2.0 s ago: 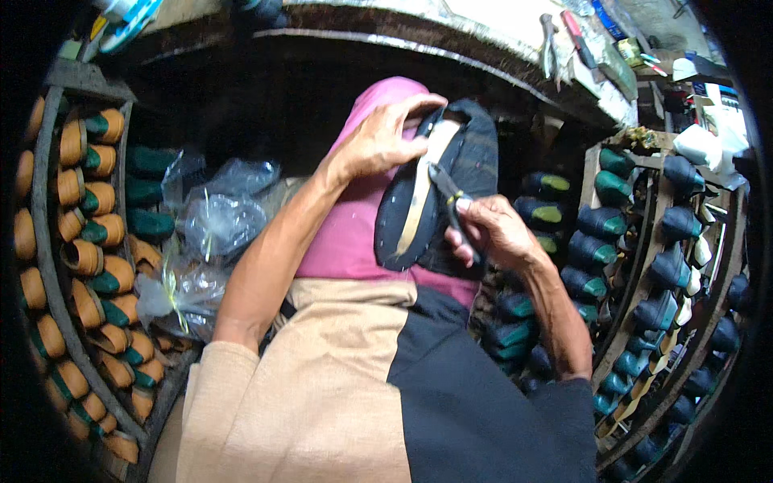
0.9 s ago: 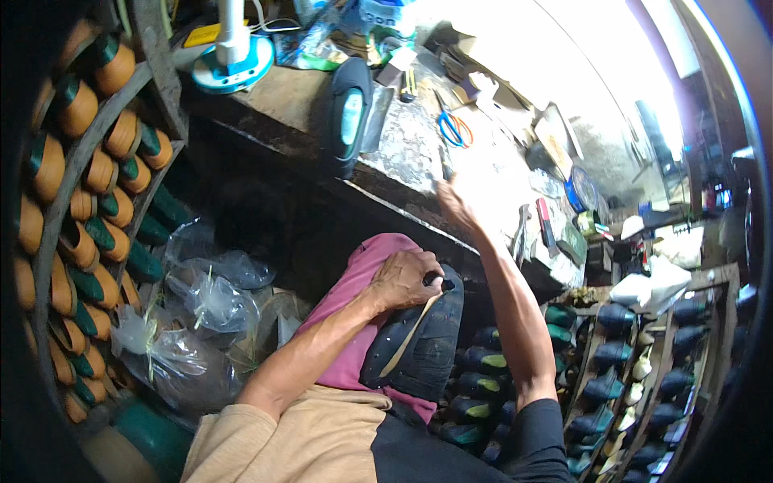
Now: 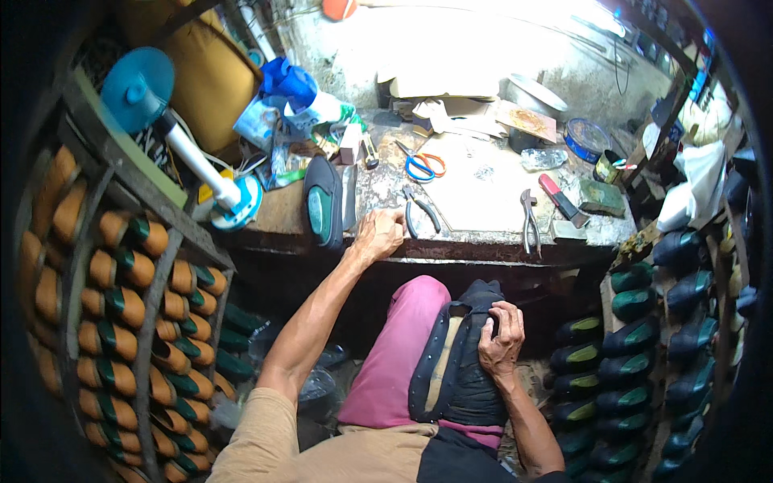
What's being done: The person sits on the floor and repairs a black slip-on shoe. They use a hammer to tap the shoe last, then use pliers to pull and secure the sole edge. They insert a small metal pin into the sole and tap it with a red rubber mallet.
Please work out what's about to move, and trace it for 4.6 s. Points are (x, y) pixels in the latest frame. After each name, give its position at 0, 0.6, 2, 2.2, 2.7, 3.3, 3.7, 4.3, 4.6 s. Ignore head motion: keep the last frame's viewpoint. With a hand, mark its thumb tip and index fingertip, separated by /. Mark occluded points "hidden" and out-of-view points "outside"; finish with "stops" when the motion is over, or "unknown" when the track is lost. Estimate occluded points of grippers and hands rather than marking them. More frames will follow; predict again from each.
small dark-handled pliers: (418, 208) (418, 208) (418, 208) (418, 208) (418, 208) (384, 208) (399, 199) stops
left hand: (395, 224)/(398, 228) (394, 225)/(383, 204) (380, 183)/(385, 181) (380, 208)/(384, 202) (393, 200)/(394, 192) (382, 216)/(373, 199) (405, 217)/(401, 208) (454, 308)/(452, 302) (443, 305)/(445, 302)
right hand: (491, 322)/(494, 312) (491, 321)/(492, 313) (490, 320)/(490, 312) (491, 320)/(492, 312) (492, 320)/(492, 312) (493, 320)/(492, 312) (493, 318)/(491, 312) (557, 202)/(569, 189) (557, 201)/(571, 183)

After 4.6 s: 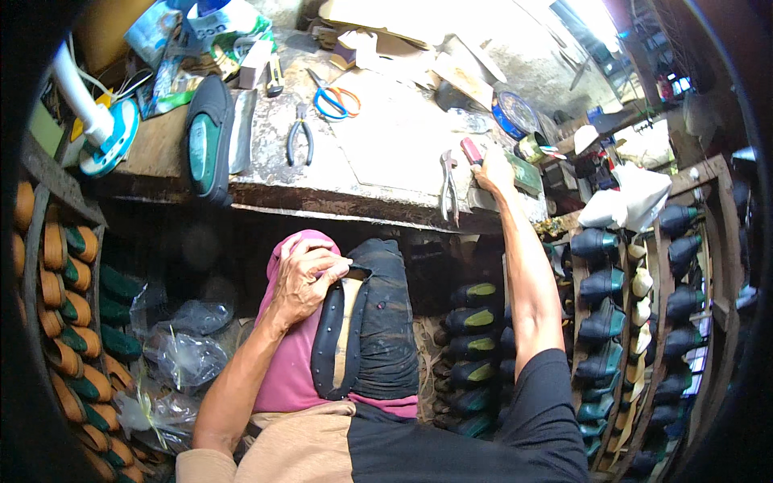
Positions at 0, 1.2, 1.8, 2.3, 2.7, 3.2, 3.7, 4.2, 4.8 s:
black shoe on a last with pinned edges: (339, 328) (353, 334) (353, 335) (351, 343) (351, 340) (357, 344) (360, 341) (359, 343) (358, 333)
red-handled wide-blade knife: (475, 156) (477, 232) (518, 227) (429, 334) (400, 355) (392, 344) (409, 329) (392, 340) (406, 335)
left hand: (346, 270)/(347, 265) (355, 286)/(352, 282) (354, 278)/(353, 275) (362, 287)/(359, 281) (372, 280)/(369, 272) (385, 283)/(383, 271) (383, 277)/(381, 270) (382, 275)/(382, 266) (388, 250)/(383, 248)
right hand: (470, 166)/(489, 152) (480, 232)/(483, 209) (517, 209)/(515, 212) (417, 343)/(409, 331) (393, 376)/(385, 366) (391, 370)/(384, 358) (403, 352)/(399, 340) (390, 365)/(383, 355) (400, 360)/(396, 348)

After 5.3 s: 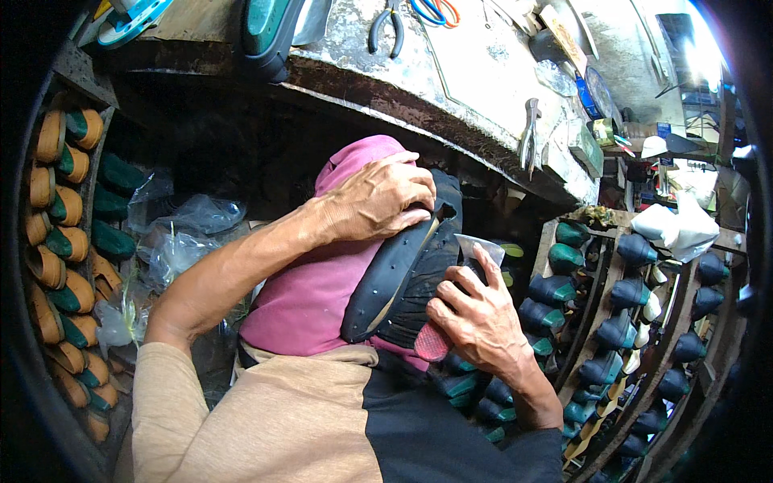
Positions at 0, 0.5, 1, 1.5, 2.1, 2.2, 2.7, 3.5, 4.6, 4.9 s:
black shoe on a last with pinned edges: (390, 272) (392, 275) (392, 274) (383, 272) (371, 281) (384, 292) (392, 295) (390, 231) (392, 250) (398, 250)
red-handled wide-blade knife: (457, 299) (442, 287) (439, 282) (470, 298) (431, 298) (437, 300) (442, 303) (472, 321) (354, 332) (358, 336)
left hand: (425, 217)/(427, 207) (436, 205)/(438, 195) (438, 205)/(438, 196) (451, 209)/(438, 203) (445, 227)/(439, 222) (455, 255)/(465, 241) (449, 257)/(449, 248) (335, 167)/(343, 162) (318, 226)/(322, 215) (326, 236)/(332, 226)
right hand: (433, 321)/(434, 308) (423, 312)/(420, 297) (421, 306)/(416, 291) (448, 310)/(453, 293) (426, 296)/(438, 282) (429, 295)/(442, 286) (439, 299)/(443, 293) (470, 309)/(476, 295) (328, 360)/(329, 344) (330, 366)/(331, 347)

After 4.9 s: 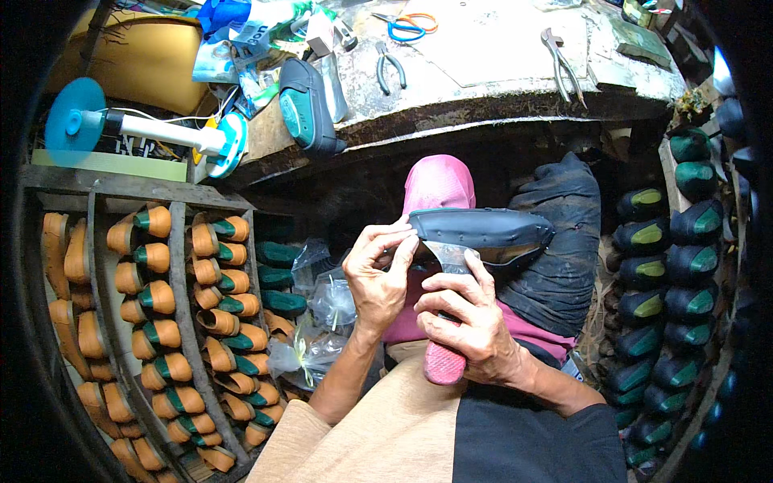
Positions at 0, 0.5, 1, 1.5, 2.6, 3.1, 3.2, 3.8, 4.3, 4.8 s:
black shoe on a last with pinned edges: (481, 234) (479, 235) (479, 234) (478, 234) (472, 230) (489, 255) stops
red-handled wide-blade knife: (448, 316) (451, 316) (452, 313) (455, 313) (462, 295) (579, 188) (569, 196) (540, 182) (533, 176) (541, 171)
left hand: (412, 241)/(413, 232) (413, 245)/(414, 235) (412, 243)/(412, 235) (411, 242)/(408, 234) (399, 230)/(399, 225) (498, 188)/(496, 167) (491, 189)/(493, 174) (487, 184)/(482, 182) (486, 180)/(484, 180) (494, 194)/(485, 186)
right hand: (425, 346)/(420, 326) (432, 348)/(423, 326) (432, 344)/(426, 324) (436, 347)/(431, 326) (447, 325)/(440, 296) (556, 196)/(561, 185) (540, 199)/(549, 187) (528, 188)/(525, 177) (531, 184)/(530, 175) (538, 196)/(546, 195)

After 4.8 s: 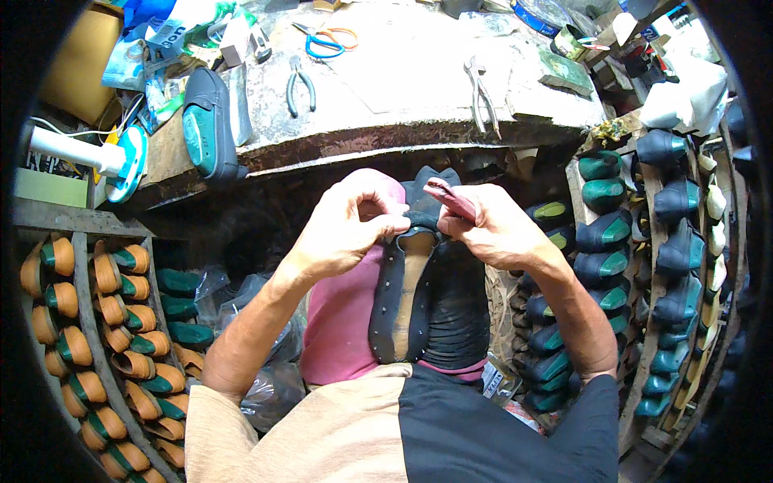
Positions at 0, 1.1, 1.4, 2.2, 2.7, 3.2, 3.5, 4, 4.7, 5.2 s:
black shoe on a last with pinned edges: (406, 290) (402, 289) (414, 291) (410, 295) (412, 296) (408, 298) (404, 294) (371, 274) (358, 270) (358, 272)
red-handled wide-blade knife: (452, 202) (518, 294) (519, 260) (477, 228) (460, 207) (477, 257) (470, 250) (539, 296) (446, 295) (425, 280)
left hand: (404, 227)/(395, 219) (396, 215)/(418, 214) (416, 214)/(441, 217) (420, 216)/(440, 212) (422, 222)/(438, 213) (412, 219)/(433, 222) (407, 211)/(431, 220) (321, 233)/(312, 217) (325, 255)/(316, 242) (342, 270)/(331, 250)
right hand: (447, 226)/(456, 225) (536, 275)/(509, 282) (580, 251)/(514, 257) (529, 196)/(475, 221) (463, 170)/(452, 212) (433, 258)/(443, 269) (439, 249)/(443, 264) (532, 277)/(521, 293) (412, 288)/(414, 297) (394, 276)/(389, 285)

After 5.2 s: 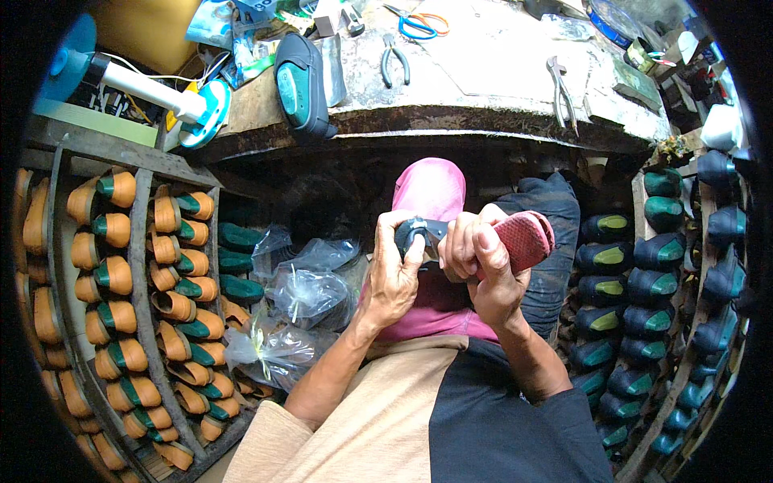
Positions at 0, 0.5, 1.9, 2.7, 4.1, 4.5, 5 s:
black shoe on a last with pinned edges: (432, 242) (435, 242) (471, 261) (464, 256) (463, 256) (462, 258) (479, 220)
red-handled wide-blade knife: (507, 244) (507, 246) (559, 206) (548, 183) (560, 305) (549, 299) (499, 268)
left hand: (418, 236)/(409, 217) (422, 238)/(413, 218) (490, 195)/(500, 191) (480, 181)/(488, 185) (471, 194)/(477, 184) (466, 189)/(471, 185) (463, 195)/(474, 188)
right hand: (480, 235)/(472, 245) (477, 235)/(470, 243) (533, 212)/(536, 194) (534, 189)/(537, 185) (547, 292)/(546, 284) (539, 286)/(538, 271) (465, 269)/(504, 236)

